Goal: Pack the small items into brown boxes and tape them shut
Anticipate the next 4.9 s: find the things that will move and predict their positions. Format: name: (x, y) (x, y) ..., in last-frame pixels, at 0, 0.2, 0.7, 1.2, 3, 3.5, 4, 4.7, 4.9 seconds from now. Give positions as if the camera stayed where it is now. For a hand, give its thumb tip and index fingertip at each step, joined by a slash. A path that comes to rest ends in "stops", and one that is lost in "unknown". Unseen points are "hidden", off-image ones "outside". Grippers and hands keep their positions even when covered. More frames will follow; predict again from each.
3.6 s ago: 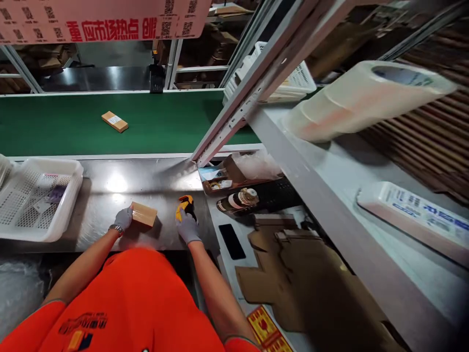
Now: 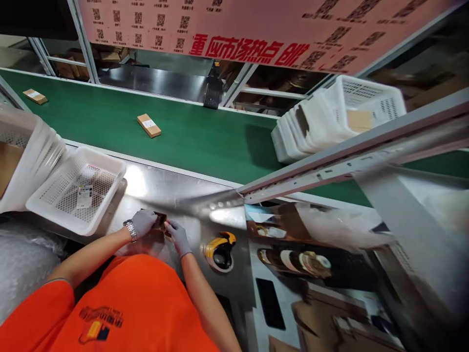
small dark purple packet: (97, 187) (97, 187) (97, 187) (94, 177) (155, 225) (156, 225) (156, 226) hidden hidden
left hand: (154, 222)/(155, 222) (138, 208)/(140, 211) (93, 168)/(90, 168) (102, 162)/(99, 164) (153, 238)/(150, 220) stops
right hand: (164, 221)/(163, 222) (165, 222)/(165, 220) (153, 231)/(153, 221) (159, 233)/(154, 221) (158, 224)/(159, 222) (162, 219)/(161, 221) (157, 215)/(160, 218) (161, 225)/(155, 219) (161, 233)/(156, 222)

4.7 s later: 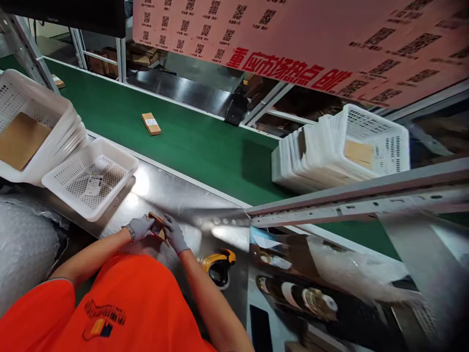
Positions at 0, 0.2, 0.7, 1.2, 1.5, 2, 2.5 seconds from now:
left hand: (152, 234)/(154, 223) (150, 235)/(153, 221) (153, 231)/(157, 223) (153, 222)/(155, 220) (154, 228)/(156, 221) (150, 237)/(158, 227) (148, 236)/(157, 228)
right hand: (162, 226)/(157, 218) (161, 233)/(157, 221) (156, 241)/(156, 226) (150, 247)/(156, 227) (156, 243)/(155, 227) (155, 244)/(156, 228) (166, 234)/(167, 226)

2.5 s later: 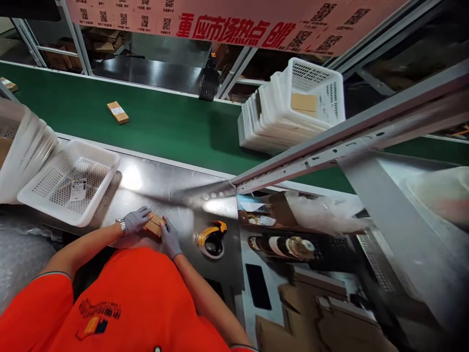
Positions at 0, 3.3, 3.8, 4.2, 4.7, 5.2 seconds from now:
yellow tape dispenser: (212, 240) hidden hidden hidden (189, 244) (190, 243)
left hand: (144, 228)/(152, 219) (151, 217)/(148, 212) (151, 213)/(152, 212) (153, 222)/(156, 212) (152, 230)/(159, 218) (162, 238)/(172, 226)

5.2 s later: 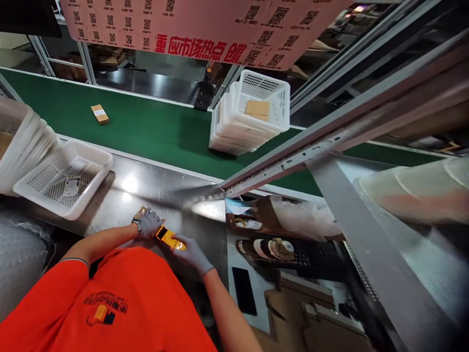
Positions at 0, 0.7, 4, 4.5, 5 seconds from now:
small brown cardboard box: (147, 221) (144, 223) (149, 213) (157, 212) (160, 210)
yellow tape dispenser: (171, 234) (170, 229) (191, 225) stops
left hand: (150, 236)/(160, 225) (137, 228)/(143, 216) (144, 200)/(154, 212) (156, 213)/(154, 212) (161, 221)/(158, 207)

